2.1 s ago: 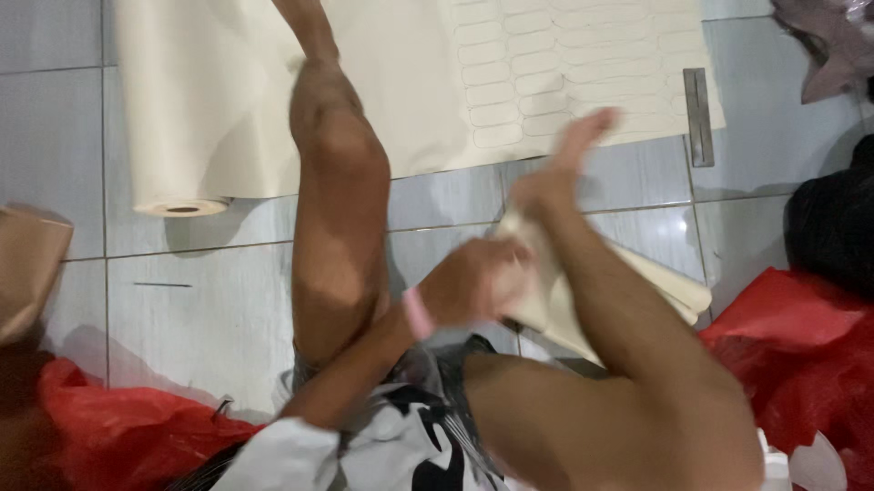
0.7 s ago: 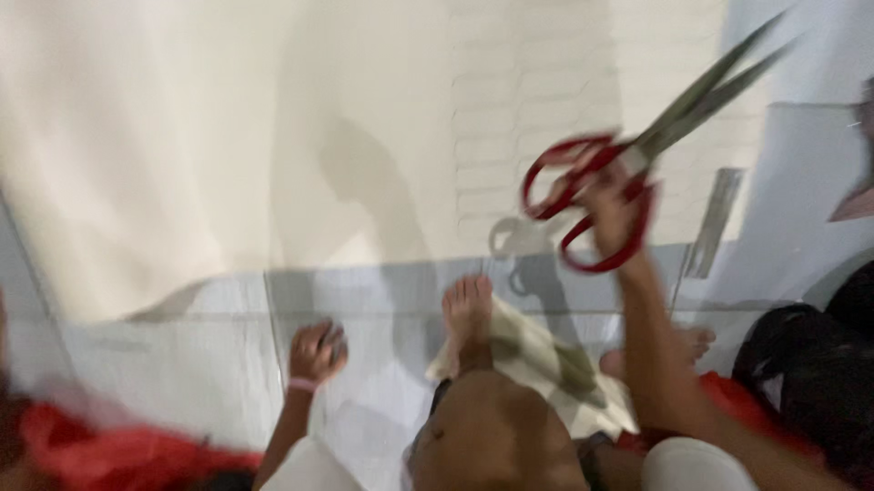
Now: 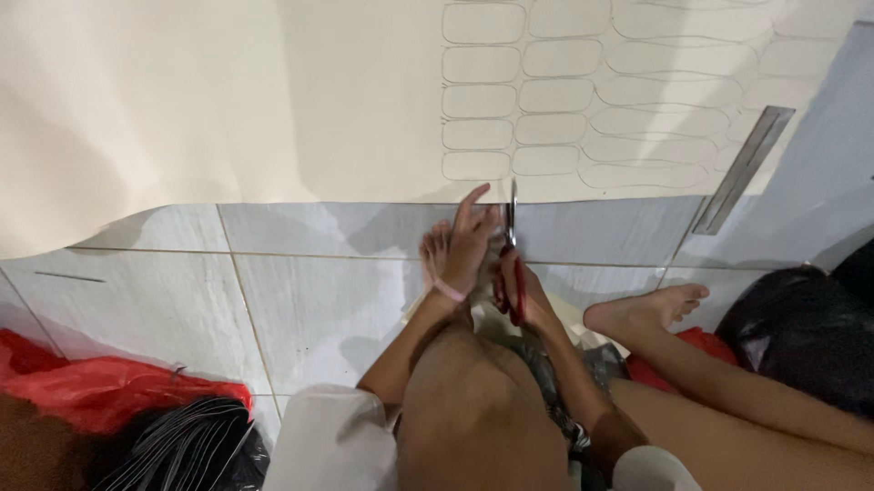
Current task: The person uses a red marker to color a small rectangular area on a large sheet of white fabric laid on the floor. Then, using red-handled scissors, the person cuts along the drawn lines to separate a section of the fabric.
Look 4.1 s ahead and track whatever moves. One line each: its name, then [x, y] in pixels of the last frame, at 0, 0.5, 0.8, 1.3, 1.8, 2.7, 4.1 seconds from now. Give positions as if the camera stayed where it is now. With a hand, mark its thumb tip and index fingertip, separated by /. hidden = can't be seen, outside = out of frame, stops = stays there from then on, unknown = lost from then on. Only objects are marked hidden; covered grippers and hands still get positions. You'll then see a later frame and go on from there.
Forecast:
red-handled scissors: [511, 248] [513, 245] [512, 246] [512, 236] [515, 219] [525, 180] [528, 160]
large cream fabric sheet with traced outlines: [403, 102] [413, 113] [416, 117] [417, 122] [418, 123] [420, 117] [411, 72]
left hand: [490, 212]/[484, 191] [502, 200]/[495, 186] [503, 202]/[496, 188] [502, 207]/[496, 192] [506, 211]/[499, 193] [503, 210]/[500, 192] [502, 217]/[499, 201]
right hand: [511, 248]/[493, 272] [509, 246]/[494, 270] [506, 251]/[503, 267] [504, 245]/[501, 262] [507, 228]/[506, 244] [515, 188]/[509, 209] [522, 163]/[519, 194]

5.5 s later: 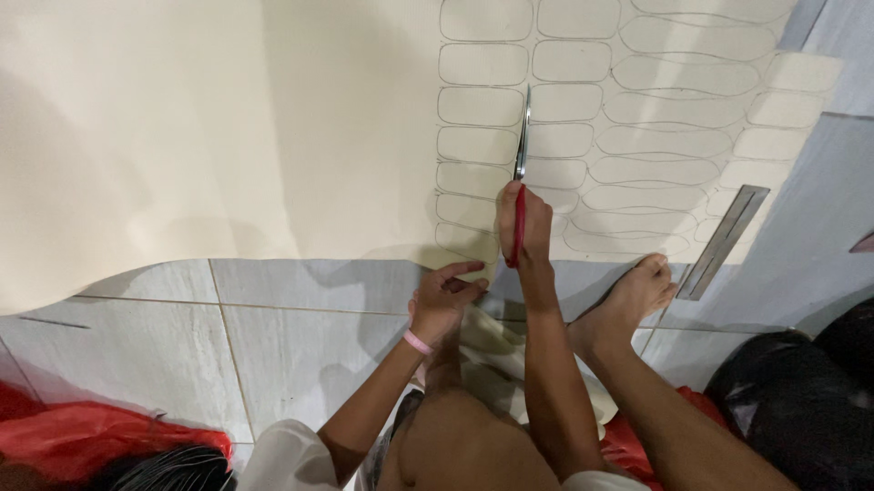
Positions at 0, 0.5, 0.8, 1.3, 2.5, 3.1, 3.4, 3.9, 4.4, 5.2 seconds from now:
red-handled scissors: [520, 177] [516, 175] [511, 173] [515, 147] [537, 38] [545, 4] outside outside outside outside
large cream fabric sheet with traced outlines: [403, 130] [396, 124] [393, 125] [394, 122] [397, 73] stops
left hand: [484, 285]/[482, 267] [478, 282]/[476, 267] [470, 287]/[471, 270] [473, 288]/[473, 271] [447, 249]/[449, 240] outside outside outside outside outside
right hand: [513, 178]/[504, 209] [517, 176]/[504, 222] [513, 169]/[498, 220] [507, 143]/[500, 189] [534, 28]/[523, 105] outside/[523, 61] outside/[529, 32] outside/[533, 4] outside outside

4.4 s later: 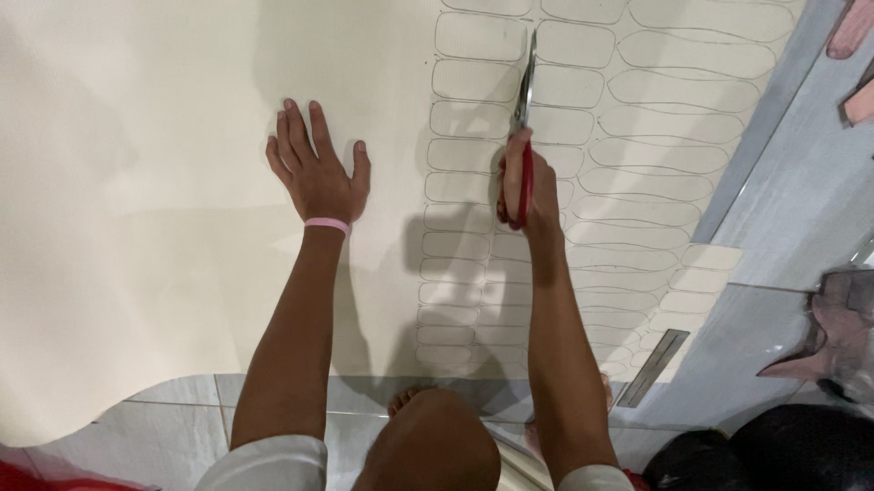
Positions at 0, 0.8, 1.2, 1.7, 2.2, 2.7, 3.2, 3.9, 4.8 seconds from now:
red-handled scissors: [522, 128] [586, 195] [663, 112] [615, 54] [609, 54] [604, 43] [591, 34] [548, 28] [539, 49]
large cream fabric sheet with traced outlines: [389, 191] [389, 191] [389, 191] [389, 191] [450, 182] [450, 184] [458, 180] [457, 178] [403, 61]
left hand: [359, 143]/[310, 100] [368, 148]/[321, 105] [370, 155]/[325, 118] [368, 161]/[316, 150] [522, 94]/[506, 79] [518, 100]/[510, 85] [525, 101]/[514, 84] [526, 102]/[515, 84] [364, 76]/[359, 65]
right hand: [523, 134]/[503, 185] [590, 181]/[588, 233] [682, 102]/[695, 170] [610, 40]/[663, 75] [619, 62]/[639, 67] [609, 56]/[628, 56] [592, 53]/[625, 44] [555, 41]/[593, 44] [548, 41]/[592, 71]

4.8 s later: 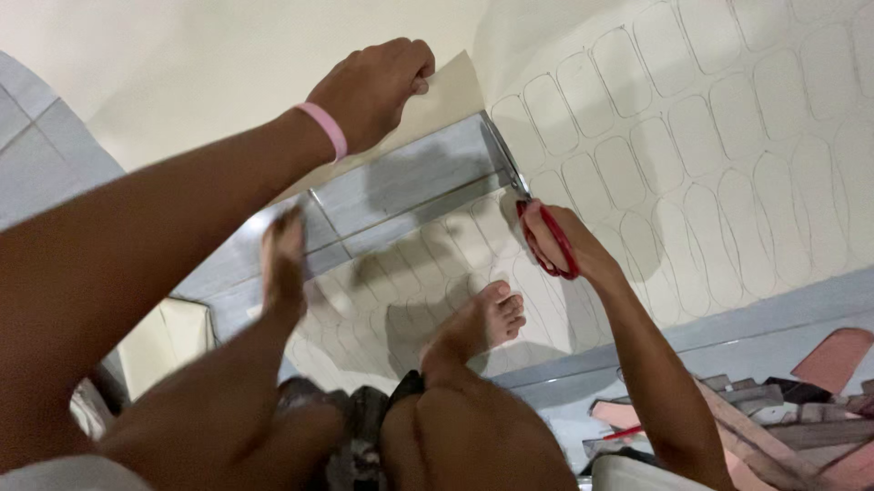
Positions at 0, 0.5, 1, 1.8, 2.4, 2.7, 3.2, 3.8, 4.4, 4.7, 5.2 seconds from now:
red-handled scissors: [524, 196] [583, 295] [421, 212] [435, 179] [454, 166] [474, 153] [493, 139] [529, 115] [565, 91] [593, 71] [658, 34]
large cream fabric sheet with traced outlines: [471, 89] [429, 76] [408, 83] [385, 92] [384, 88] [383, 87] [413, 96] stops
left hand: [415, 84]/[420, 75] [415, 176]/[427, 123] [359, 198]/[358, 191] [324, 213]/[321, 203] [312, 208]/[305, 200] [310, 209]/[295, 197] outside outside outside outside outside
right hand: [531, 200]/[534, 241] [577, 300]/[550, 323] [429, 218]/[386, 222] [434, 173]/[409, 186] [451, 159]/[423, 178] [469, 146]/[440, 168] [493, 131]/[456, 155] [518, 116]/[484, 128] [564, 81]/[531, 100] [596, 59]/[558, 81] [657, 28]/[600, 55]

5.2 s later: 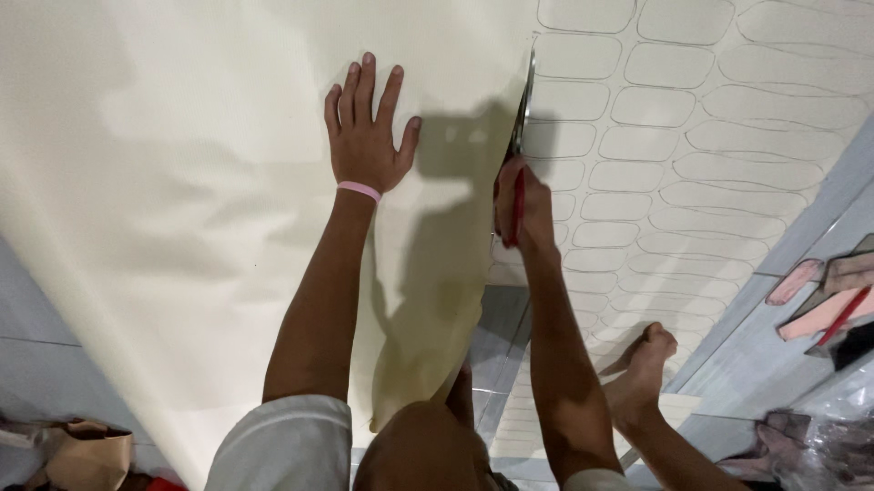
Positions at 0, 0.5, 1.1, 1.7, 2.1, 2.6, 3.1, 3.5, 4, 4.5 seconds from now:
red-handled scissors: [518, 151] [521, 145] [527, 105] [542, 20] outside outside outside outside outside outside
left hand: [415, 115]/[397, 65] [414, 118]/[398, 68] [412, 118]/[397, 69] [414, 120]/[397, 71] [415, 121]/[399, 72] [417, 124]/[400, 75] [418, 132]/[402, 82] stops
right hand: [514, 159]/[500, 192] [514, 144]/[506, 174] [522, 97]/[514, 144] [536, 52]/[513, 68] outside/[534, 52] outside/[545, 2] outside outside outside outside

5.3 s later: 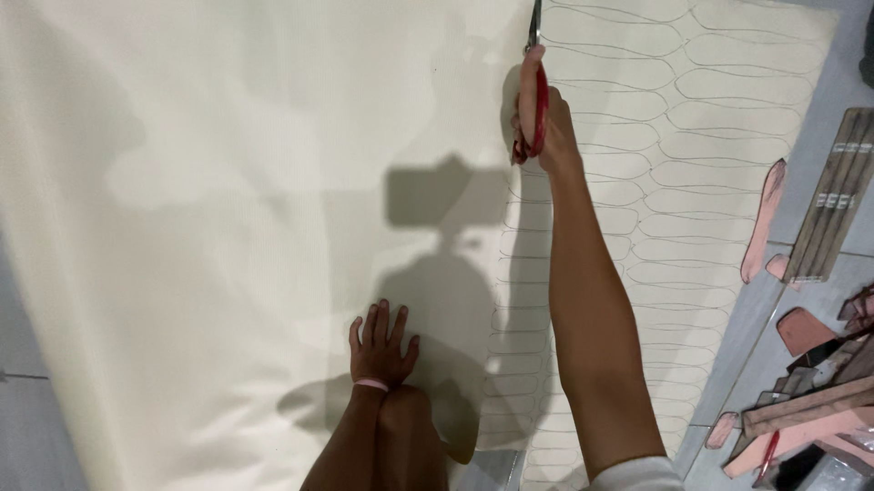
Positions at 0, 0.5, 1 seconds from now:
red-handled scissors: [533, 55] [541, 25] [600, 354]
right hand: [524, 51]/[515, 112] [552, 16]/[527, 83] [621, 352]/[573, 356]

